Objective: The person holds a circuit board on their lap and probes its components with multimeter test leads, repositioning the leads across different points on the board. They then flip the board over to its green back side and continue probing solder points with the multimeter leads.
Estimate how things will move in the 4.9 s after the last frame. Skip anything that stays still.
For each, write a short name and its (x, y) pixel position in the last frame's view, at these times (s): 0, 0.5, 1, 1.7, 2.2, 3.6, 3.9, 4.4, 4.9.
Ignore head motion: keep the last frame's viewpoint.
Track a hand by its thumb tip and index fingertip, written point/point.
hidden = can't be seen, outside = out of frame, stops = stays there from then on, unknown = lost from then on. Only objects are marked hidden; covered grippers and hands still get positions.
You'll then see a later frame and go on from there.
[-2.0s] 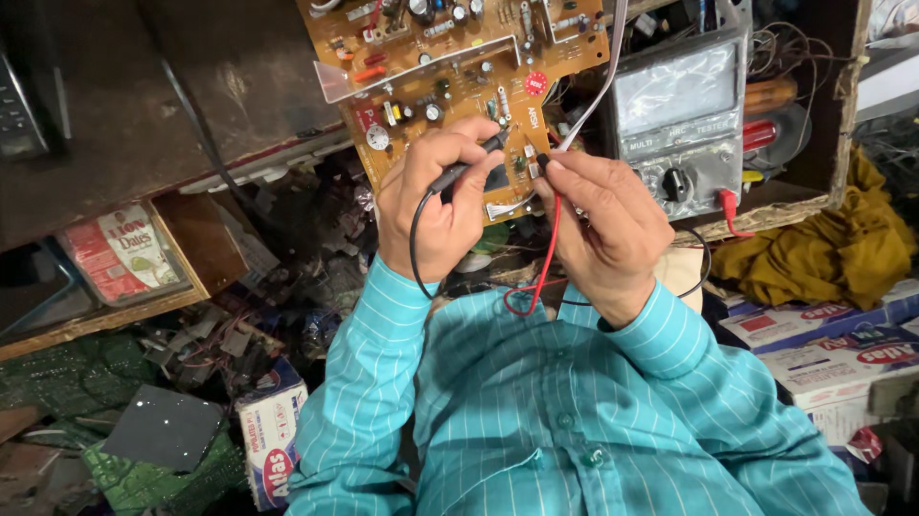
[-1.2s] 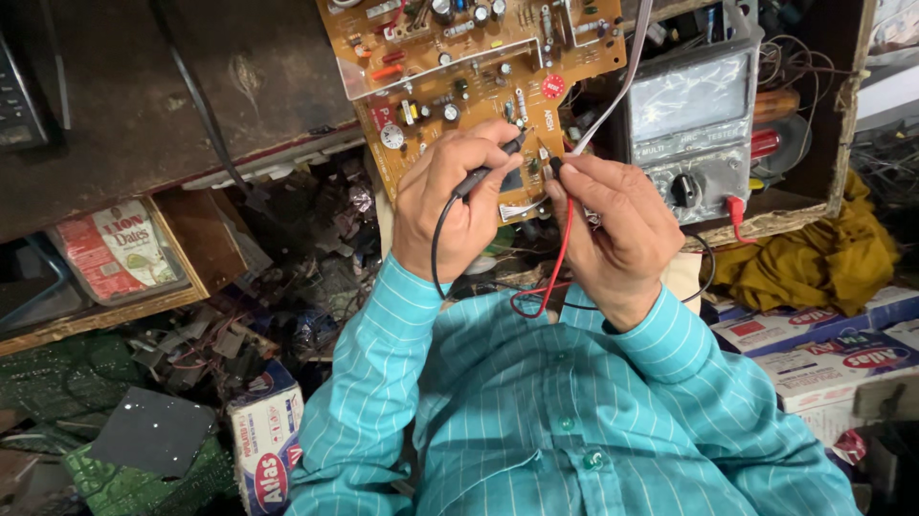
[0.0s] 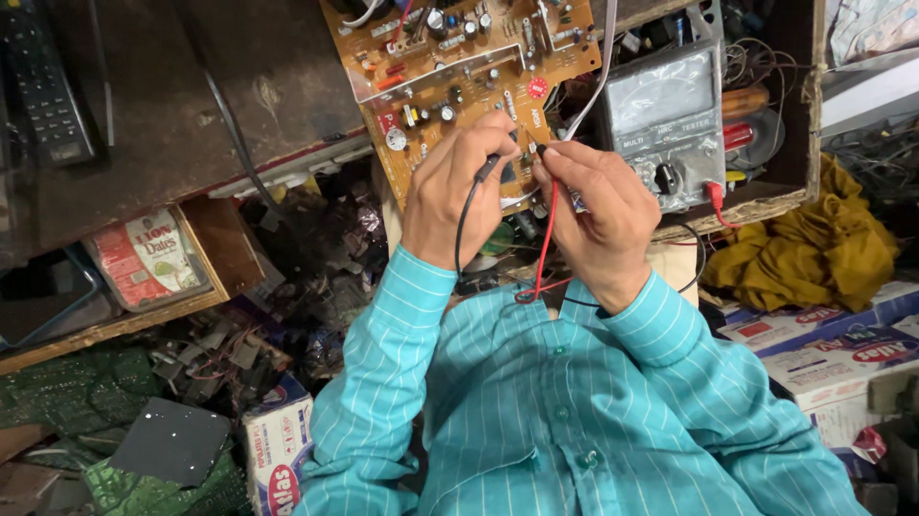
test probe with black lead: (494, 158) (488, 176) (491, 191) (491, 194) (493, 201) (499, 205) (498, 202) (499, 200) (528, 133)
test probe with red lead: (547, 161) (547, 185) (547, 200) (545, 202) (570, 186) (558, 189) (557, 186) (559, 187) (566, 193)
left hand: (505, 153)/(499, 142) (510, 168)/(493, 164) (512, 183)/(496, 179) (513, 186)/(497, 182) (515, 193)/(495, 190) (519, 197)/(499, 195) (520, 195)/(500, 192) (519, 192)/(501, 189) (551, 125)/(530, 117)
right hand: (540, 168)/(551, 156) (542, 195)/(550, 183) (544, 210)/(549, 199) (541, 211)/(548, 200) (563, 187)/(577, 181) (550, 193)/(565, 182) (549, 190)/(564, 179) (550, 193)/(565, 182) (560, 195)/(573, 184)

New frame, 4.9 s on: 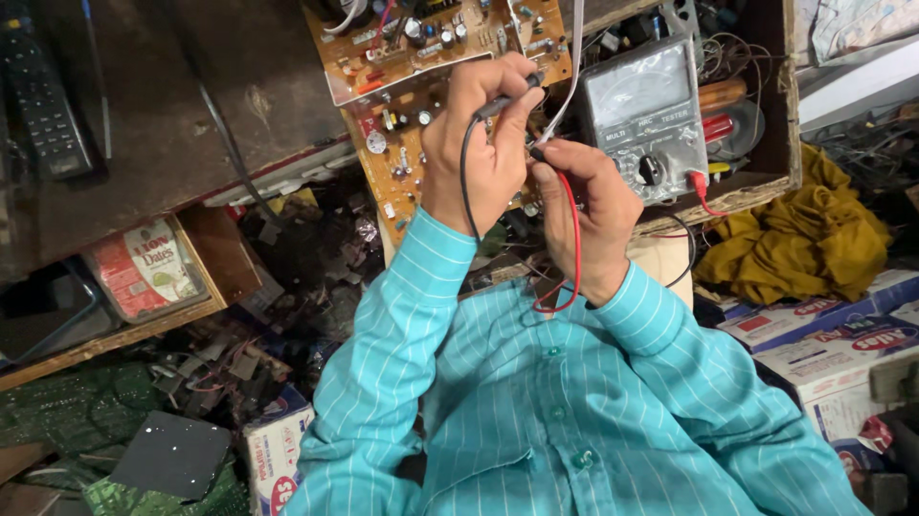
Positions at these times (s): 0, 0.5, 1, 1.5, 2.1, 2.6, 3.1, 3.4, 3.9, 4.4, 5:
test probe with black lead: (504, 99) (500, 94) (508, 91) (505, 91) (504, 88) (503, 92) (503, 97) (455, 136) (451, 156) (458, 156) (457, 164)
test probe with red lead: (547, 162) (618, 112) (604, 120) (574, 106) (571, 105) (570, 106) (576, 110) (588, 145) (555, 163) (545, 159) (536, 160)
left hand: (526, 90)/(504, 82) (519, 89)/(499, 84) (524, 84)/(508, 76) (524, 84)/(504, 72) (523, 83)/(503, 70) (522, 86)/(503, 75) (521, 89)/(503, 84) (483, 125)/(456, 125) (469, 146)/(448, 143) (474, 146)/(456, 146) (476, 155)/(455, 153)
right hand: (541, 165)/(553, 153) (616, 118)/(628, 111) (598, 123)/(611, 122) (571, 110)/(584, 111) (566, 109)/(577, 107) (563, 110)/(573, 109) (570, 112)/(583, 108) (590, 157)/(604, 155) (554, 171)/(559, 154) (545, 162)/(548, 149) (533, 161)/(535, 150)

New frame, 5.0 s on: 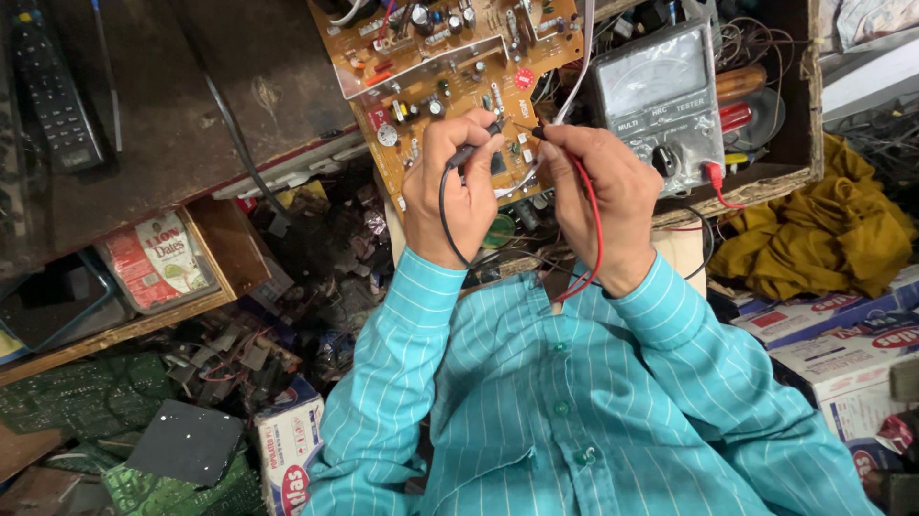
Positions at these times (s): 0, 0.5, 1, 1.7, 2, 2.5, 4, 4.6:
test probe with black lead: (472, 146) (469, 152) (471, 157) (469, 154) (470, 153) (473, 159) (465, 139) (463, 176)
test probe with red lead: (551, 142) (547, 146) (552, 148) (548, 154) (546, 153) (548, 158) (576, 217) (543, 237)
left hand: (491, 138)/(471, 135) (487, 141)/(467, 141) (491, 144)/(470, 144) (490, 143)/(467, 143) (491, 144)/(468, 145) (494, 149)/(472, 150) (490, 120)/(465, 122) (485, 160)/(461, 161)
right hand: (549, 143)/(550, 132) (545, 151)/(547, 137) (550, 152)/(552, 141) (546, 157)/(548, 147) (544, 157)/(545, 147) (547, 163)/(548, 151) (568, 218)/(566, 199) (542, 241)/(524, 129)

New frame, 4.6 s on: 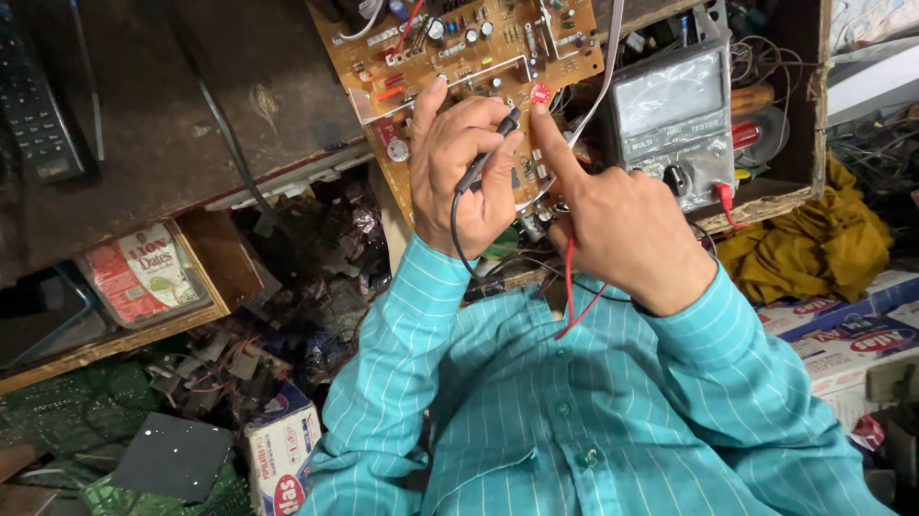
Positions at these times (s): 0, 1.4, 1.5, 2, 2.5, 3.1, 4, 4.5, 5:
test probe with black lead: (487, 152) (529, 228) (547, 232) (569, 170) (571, 167) (565, 178) stops
test probe with red lead: (569, 221) (768, 250) (758, 252) (687, 220) (647, 206) (643, 213) (628, 196) (616, 199) (620, 199)
left hand: (509, 134)/(486, 134) (562, 206)/(545, 198) (583, 207)/(566, 198) (604, 160)/(587, 152) (608, 165)/(589, 157) (584, 177)/(581, 165) stops
right hand: (565, 225)/(549, 100) (769, 268)/(788, 249) (750, 253)/(767, 242) (688, 227)/(697, 223) (637, 210)/(655, 203) (638, 219)/(658, 221) (617, 193)/(631, 190) (603, 198)/(616, 195) (607, 200)/(617, 195)

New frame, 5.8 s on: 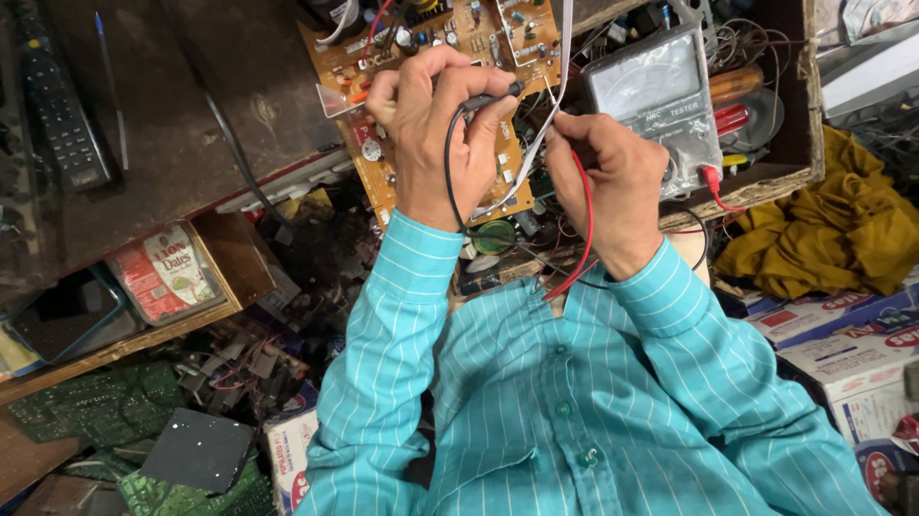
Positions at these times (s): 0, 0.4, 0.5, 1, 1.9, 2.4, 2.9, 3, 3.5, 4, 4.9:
test probe with black lead: (490, 97) (485, 95) (485, 94) (490, 95) (486, 89) (505, 217) (540, 256) (564, 259) (583, 217) (597, 146) (582, 140)
test probe with red lead: (564, 126) (572, 118) (571, 116) (573, 114) (568, 114) (626, 167) (560, 254) (507, 243) (428, 108) outside (489, 83)
left hand: (514, 96)/(503, 81) (509, 93)/(495, 82) (507, 94)/(495, 79) (512, 94)/(504, 79) (509, 90)/(498, 75) (522, 199)/(525, 191) (551, 268)/(548, 223) (518, 247)/(505, 221) (443, 108)/(417, 95) (459, 7)/outside (496, 93)/(483, 70)
right hand: (552, 130)/(562, 124) (565, 123)/(578, 119) (562, 119)/(578, 115) (563, 114)/(577, 107) (560, 110)/(566, 101) (615, 176)/(631, 167) (541, 255)/(564, 220) (538, 289)/(560, 223) (543, 210)/(560, 178) (583, 150)/(598, 136) (569, 133)/(577, 123)

